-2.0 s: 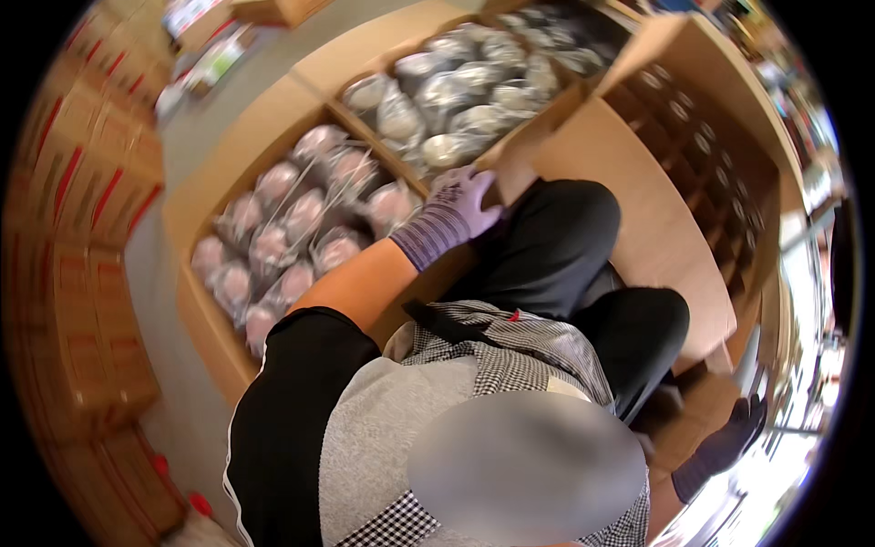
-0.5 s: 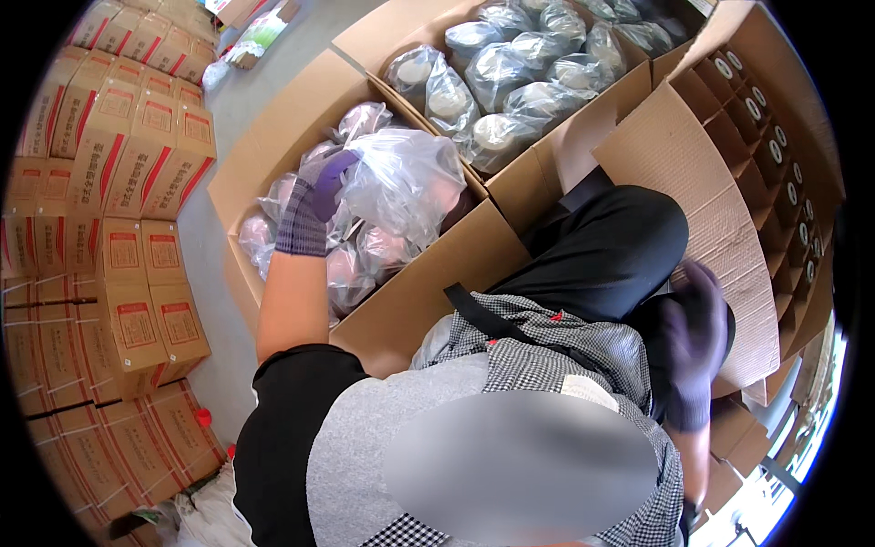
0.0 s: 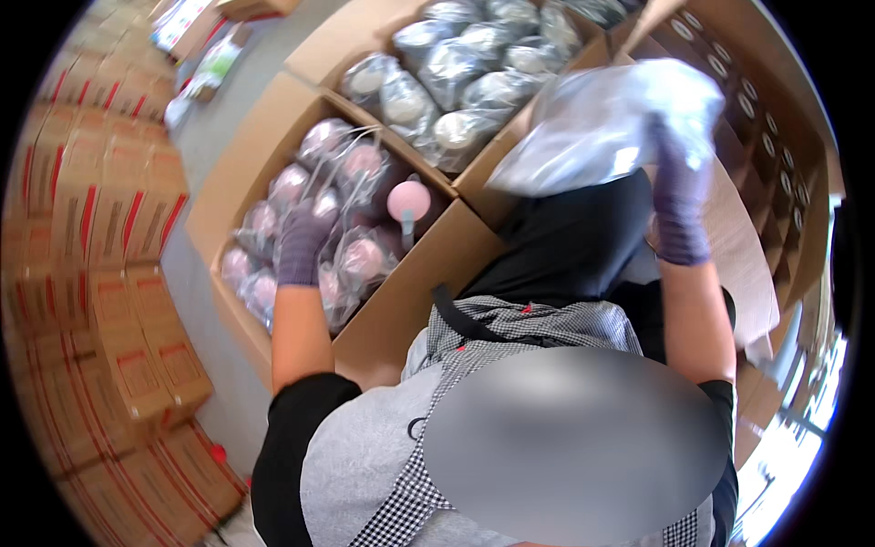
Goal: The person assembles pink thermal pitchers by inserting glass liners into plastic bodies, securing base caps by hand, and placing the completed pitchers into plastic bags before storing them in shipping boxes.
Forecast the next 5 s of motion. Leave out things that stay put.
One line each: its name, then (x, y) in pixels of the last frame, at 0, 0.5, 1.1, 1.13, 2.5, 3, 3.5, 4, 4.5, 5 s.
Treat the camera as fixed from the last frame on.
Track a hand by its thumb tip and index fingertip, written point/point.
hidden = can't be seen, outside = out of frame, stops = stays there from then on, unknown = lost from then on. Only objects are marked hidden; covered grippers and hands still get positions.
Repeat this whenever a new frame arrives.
pink pitcher body: (413, 205) (413, 205) (419, 195) (417, 197) (705, 233) (681, 302) (690, 307) (683, 319) (664, 313) (658, 234)
gray base cap: hidden hidden hidden hidden hidden (761, 254) (775, 253) (775, 245) (776, 245) (764, 149)
clear plastic bag: (602, 126) (593, 236) hidden hidden hidden hidden hidden hidden hidden hidden
left hand: (335, 210)/(311, 195) (574, 202)/(582, 157) (460, 217)/(438, 200) (460, 218)/(442, 203) (620, 360)/(669, 286) (758, 263)/(766, 232) (780, 281)/(783, 249) (781, 305)/(787, 262) (792, 238)/(787, 225) (763, 152)/(759, 139)
right hand: (653, 133)/(650, 118) (607, 229)/(617, 223) (603, 264)/(603, 249) (605, 262)/(604, 247) (801, 231)/(788, 207) (779, 276)/(777, 264) (794, 258)/(782, 234) (796, 259)/(783, 229) (797, 286)/(781, 252) (770, 179)/(798, 165)

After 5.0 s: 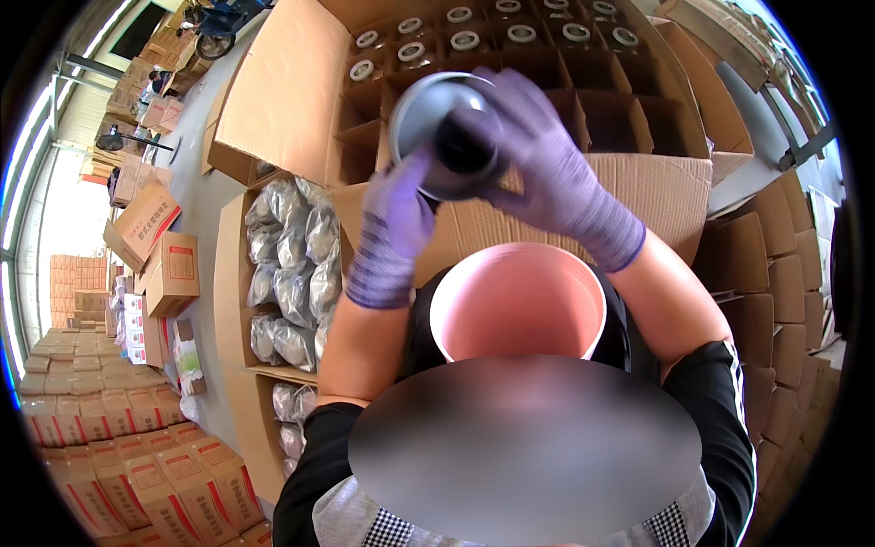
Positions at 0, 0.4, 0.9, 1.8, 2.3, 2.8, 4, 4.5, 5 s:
pink pitcher body: (518, 308) (518, 308) (518, 308) (518, 308) (518, 308) (518, 308) (610, 396) (589, 395) (511, 431)
gray base cap: (448, 134) (466, 117) (574, 83) (578, 94) stops
silver glass liner: (361, 72) (361, 72) (363, 63) (382, 39) (627, 176) (681, 221) hidden hidden (493, 350)
left hand: (442, 153)/(435, 132) (467, 148)/(459, 125) (383, 47)/(369, 40) (288, 41)/(311, 54) (584, 187)/(571, 108) (548, 380)/(479, 173) (535, 409)/(510, 325) (467, 359)/(484, 329) (476, 393)/(482, 337)
right hand: (484, 164)/(481, 87) (501, 156)/(510, 74) (565, 80)/(585, 62) (524, 99)/(510, 73) (720, 209)/(673, 167) (756, 253)/(716, 215) (639, 395)/(633, 359) (649, 401)/(650, 347) (552, 408)/(541, 357)

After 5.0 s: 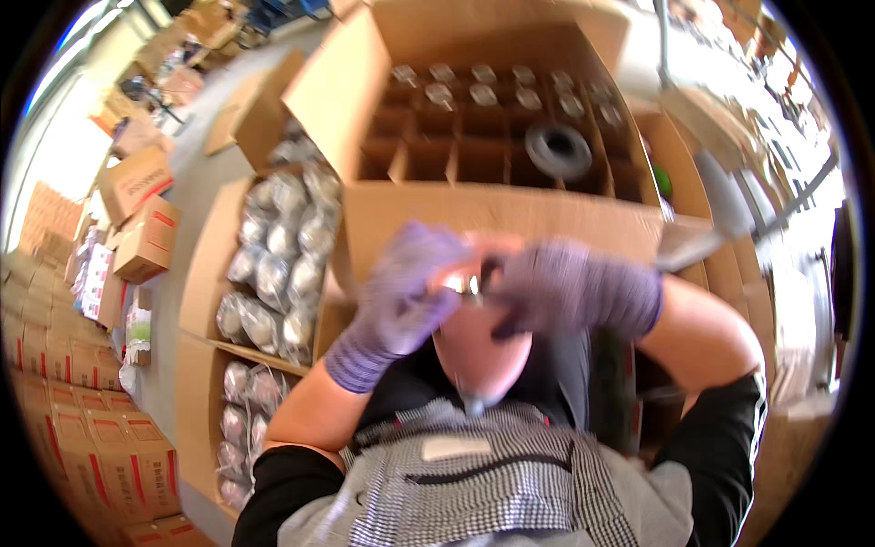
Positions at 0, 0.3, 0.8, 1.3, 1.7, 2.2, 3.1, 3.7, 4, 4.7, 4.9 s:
pink pitcher body: (481, 342) (472, 322) (462, 283) (480, 317) (459, 356) (494, 313) (500, 306) (515, 302) (504, 309) (499, 307) (497, 315)
gray base cap: (558, 150) (557, 155) (473, 129) (481, 285) (460, 261) (450, 251) (481, 254) (481, 244) (454, 255) (460, 255) (453, 271)
left hand: (459, 289)/(466, 253) (465, 297)/(468, 280) (461, 154)/(448, 120) (441, 320)/(479, 254) (550, 342)/(546, 256) (440, 231)/(447, 206) (490, 261)/(499, 212) (522, 282)/(512, 237) (490, 266)/(483, 238) (479, 276)/(478, 244) (492, 299)/(490, 256)
right hand: (514, 331)/(505, 294) (532, 150)/(522, 121) (468, 116)/(471, 108) (528, 232)/(503, 209) (492, 224)/(467, 225) (569, 232)/(514, 215) (543, 220)/(503, 221) (541, 204)/(507, 216) (542, 227)/(520, 215) (541, 248)/(514, 234) (552, 255)/(518, 247)

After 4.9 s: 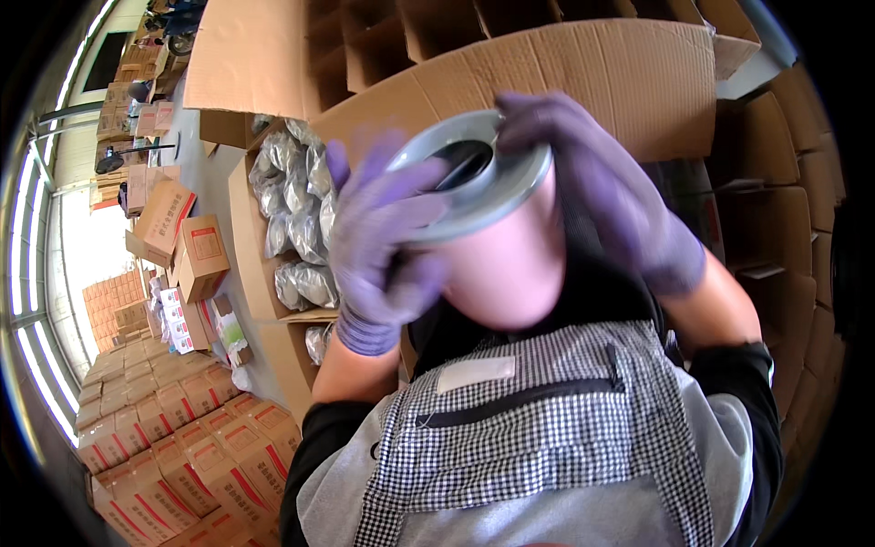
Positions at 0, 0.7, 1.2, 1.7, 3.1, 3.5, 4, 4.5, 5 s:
pink pitcher body: (499, 260) (550, 223) (509, 267) (482, 292) (577, 297) (616, 339) (598, 329) (589, 314) (582, 314)
gray base cap: (465, 171) (483, 152) (468, 167) (462, 195) (699, 293) (703, 312) (706, 334) (672, 325) (669, 324)
left hand: (471, 253)/(454, 179) (549, 241)/(528, 153) (489, 271)/(465, 199) (349, 252)/(402, 246) (495, 247)/(467, 198) (514, 284)/(512, 256) (502, 244)/(514, 233) (505, 230)/(519, 226) (497, 229)/(511, 227)
right hand: (558, 149)/(505, 140) (524, 80)/(471, 107) (533, 159)/(496, 148) (537, 204)/(517, 178) (663, 313)/(658, 267) (690, 382)/(700, 347) (685, 376)/(696, 355) (690, 367)/(691, 347) (673, 375)/(683, 355)

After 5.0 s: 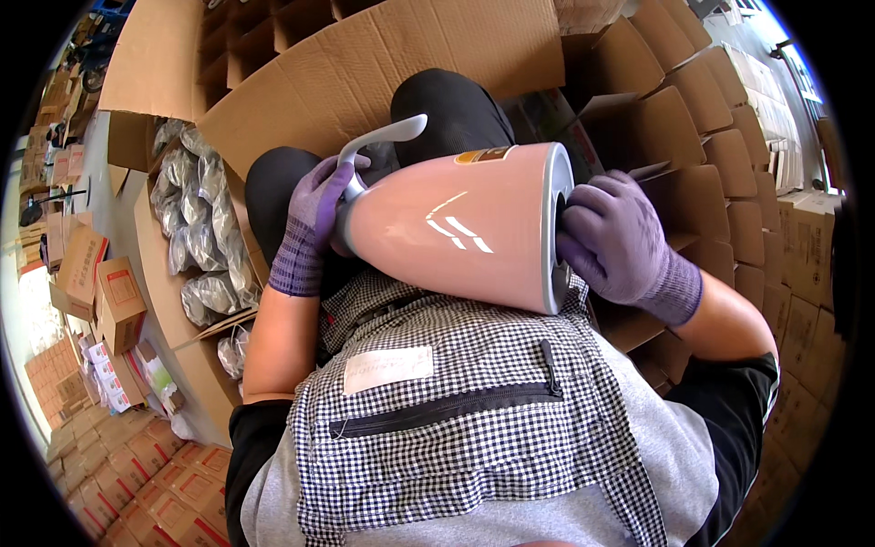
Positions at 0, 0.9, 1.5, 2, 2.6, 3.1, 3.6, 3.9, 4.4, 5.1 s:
pink pitcher body: (448, 226) (469, 231) (317, 242) (321, 208) (304, 163) (304, 163) (304, 163) (304, 163) (330, 219) outside
gray base cap: (556, 227) (584, 202) (317, 99) (333, 60) (344, 103) (344, 103) (344, 103) (344, 103) hidden hidden
clear plastic bag: hidden hidden (276, 424) (291, 404) (104, 70) outside (285, 7) (323, 111) (323, 174) outside
left hand: (347, 163)/(363, 164) (369, 188)/(378, 189) (342, 346)/(346, 318) (289, 390)/(291, 394) unknown
right hand: (561, 244)/(564, 222) (576, 240)/(567, 206) (247, 250)/(259, 166) (230, 180)/(263, 138) (230, 117)/(186, 17) outside (399, 21)/(370, 24) (437, 199)/(398, 180) (435, 312)/(413, 305) unknown

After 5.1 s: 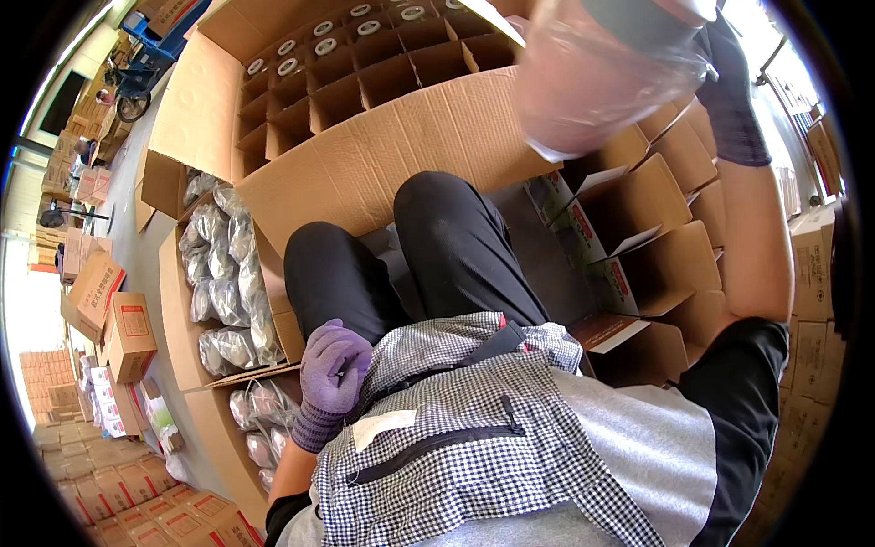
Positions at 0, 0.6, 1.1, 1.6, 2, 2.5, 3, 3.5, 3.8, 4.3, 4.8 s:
pink pitcher body: (602, 68) (565, 139) (600, 150) (593, 154) (587, 159) (580, 164) (580, 164) (580, 164) (580, 164) (580, 164) hidden
pink pitcher body: (322, 440) (322, 440) (322, 440) (272, 447) (288, 276) (334, 309) (301, 229) (300, 237) (295, 216) (322, 229) (328, 208)
gray base cap: hidden hidden hidden hidden hidden (293, 239) (290, 162) (284, 163) (311, 163) (291, 156) (269, 90)
clear plastic bag: (604, 75) (566, 141) (602, 154) (596, 161) (591, 166) (584, 172) (584, 172) (584, 172) (584, 172) (584, 172) hidden
left hand: (365, 360)/(364, 348) (359, 350)/(360, 339) (286, 445)/(287, 447) (269, 463)/(234, 463) (327, 409)/(245, 367) (308, 309)/(265, 218) (255, 196)/(297, 136) (254, 189)/(299, 131) (391, 210)/(361, 92) (264, 200)/(302, 133) (256, 94)/(276, 92)
right hand: (691, 11)/outside (587, 118)/(581, 109) (617, 127)/(619, 123) (410, 204)/(388, 181) (315, 134)/(312, 126) (323, 208)/(321, 203) (311, 182)/(315, 160) (331, 199)/(310, 170) (332, 114)/(315, 152) (318, 150)/(311, 146) (299, 111)/(265, 74)

